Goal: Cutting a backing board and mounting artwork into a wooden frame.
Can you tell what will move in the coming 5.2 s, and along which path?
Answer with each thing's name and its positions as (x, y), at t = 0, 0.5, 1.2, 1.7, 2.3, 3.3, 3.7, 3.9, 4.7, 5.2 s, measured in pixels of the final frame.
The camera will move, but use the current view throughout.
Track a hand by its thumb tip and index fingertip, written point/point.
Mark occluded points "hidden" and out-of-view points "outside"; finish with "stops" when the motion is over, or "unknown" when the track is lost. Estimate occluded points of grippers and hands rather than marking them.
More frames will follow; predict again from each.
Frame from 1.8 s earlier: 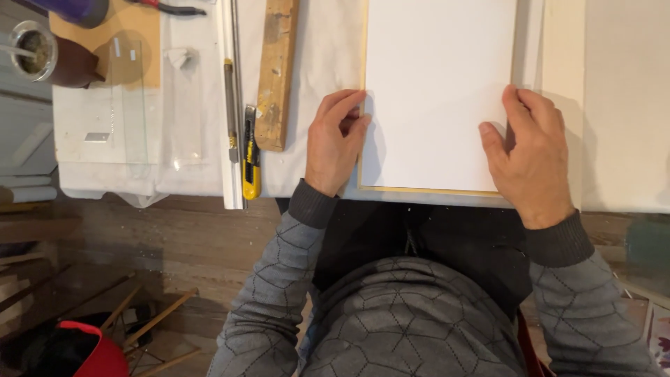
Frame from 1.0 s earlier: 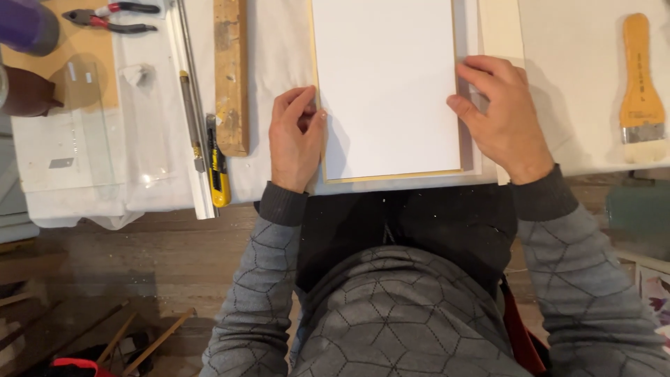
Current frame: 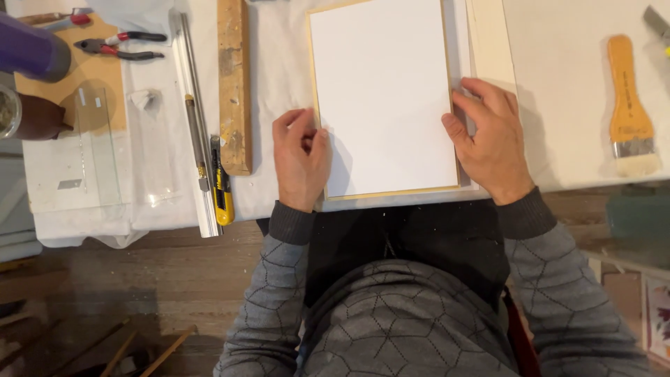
wooden picture frame with white backing and purple artwork: (383, 98) (382, 94) (389, 72) (375, 95) (390, 90) (398, 90) (401, 95) (404, 97) (400, 101) (420, 74)
left hand: (323, 131)/(312, 113) (319, 129)/(312, 113) (326, 152)/(325, 125) (366, 174)/(360, 160) (374, 154)/(379, 140) (272, 63)/(260, 40) (310, 81)/(297, 49) (314, 84)/(300, 56) (314, 86)/(302, 57) (292, 89)/(269, 50)
right hand: (448, 117)/(456, 94) (452, 114)/(453, 95) (458, 54)/(454, 24) (440, 41)/(415, 16) (439, 40)/(420, 20) (431, 63)/(427, 34) (418, 72)/(413, 40) (406, 82)/(404, 45) (424, 84)/(440, 38) (572, 56)/outside

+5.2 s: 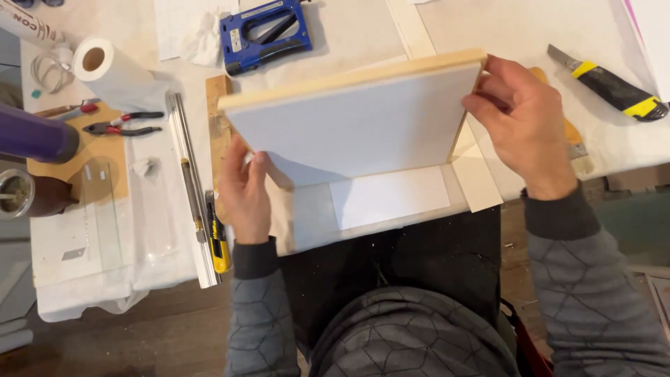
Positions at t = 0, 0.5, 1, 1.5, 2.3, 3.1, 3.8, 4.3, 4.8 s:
wooden picture frame with white backing and purple artwork: (361, 128) (357, 130) (360, 134) (357, 149) (356, 160) (361, 158) (365, 163) (371, 157) (382, 115)
left hand: (263, 153)/(241, 127) (261, 141)/(253, 121) (263, 141)/(253, 119) (239, 120)/(230, 103) (248, 135)/(238, 121) (253, 135)/(242, 122) (272, 141)/(264, 126) (287, 171)/(281, 166) (284, 160)/(275, 144)
right hand: (465, 99)/(477, 56) (461, 106)/(470, 64) (468, 100)/(473, 73) (474, 98)/(469, 89) (475, 117)/(480, 101) (399, 142)/(420, 115) (360, 147)/(381, 124) (361, 146)/(371, 115) (409, 71)/(422, 68)

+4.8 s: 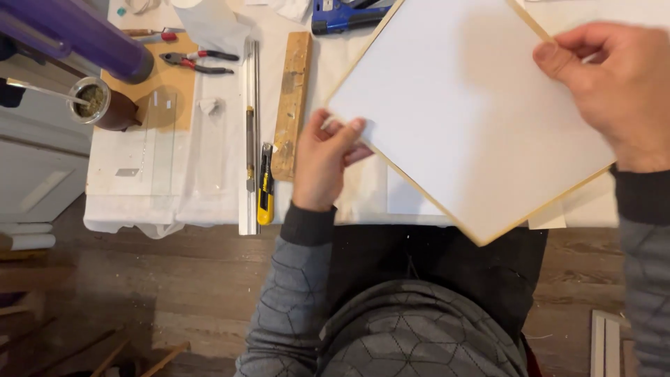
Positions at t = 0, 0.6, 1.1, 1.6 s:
wooden picture frame with white backing and purple artwork: (482, 99) (458, 116) (475, 79) (444, 110)
left hand: (361, 125)/(352, 107) (389, 139)/(370, 110) (353, 116)/(342, 82) (352, 124)/(364, 103)
right hand: (532, 55)/(544, 56) (530, 124)/(546, 120) (578, 121)/(601, 96) (544, 123)/(536, 98)

